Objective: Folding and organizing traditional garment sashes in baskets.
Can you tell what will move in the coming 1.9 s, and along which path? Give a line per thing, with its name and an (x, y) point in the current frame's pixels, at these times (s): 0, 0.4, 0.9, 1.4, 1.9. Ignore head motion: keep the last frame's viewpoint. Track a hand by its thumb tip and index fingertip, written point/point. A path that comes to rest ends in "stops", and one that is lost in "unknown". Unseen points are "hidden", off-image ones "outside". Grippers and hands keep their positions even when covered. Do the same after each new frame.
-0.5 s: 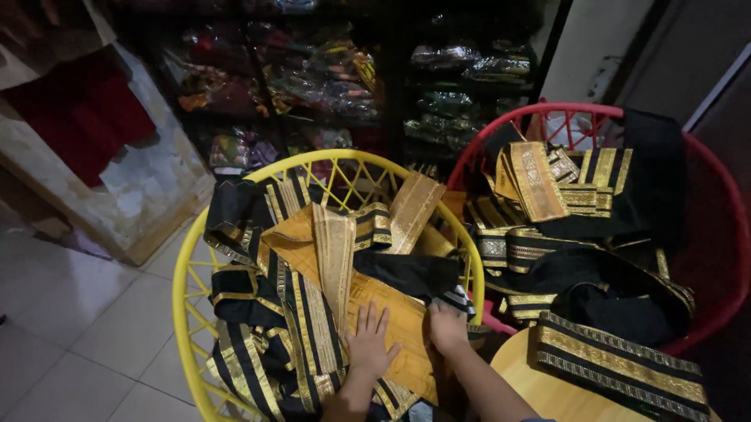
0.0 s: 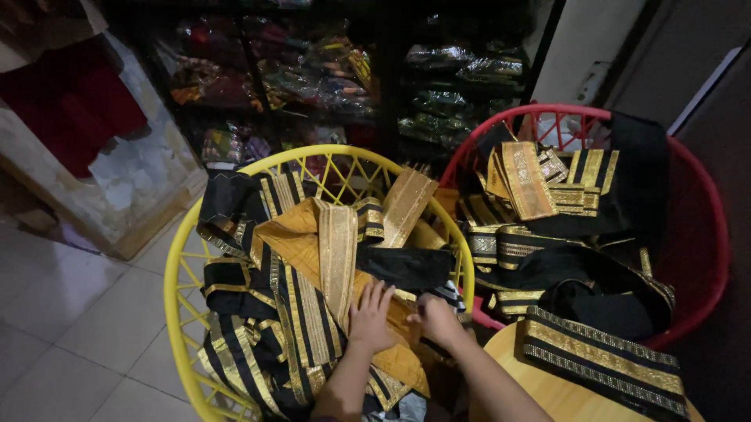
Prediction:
orange sash with gold trim: (340, 275) (337, 268) (309, 272) (270, 281) (270, 281)
black sash with gold stripes: (406, 267) (401, 262) (387, 255) (388, 234) (384, 236)
left hand: (391, 339)/(393, 288) (389, 322)/(374, 278) (303, 297)/(319, 266) (359, 282)/(342, 240) (351, 209)/(341, 190)
right hand: (411, 316)/(420, 309) (416, 285)/(422, 284) (436, 230)/(442, 226) (437, 196)/(442, 195) (397, 268)/(425, 219)

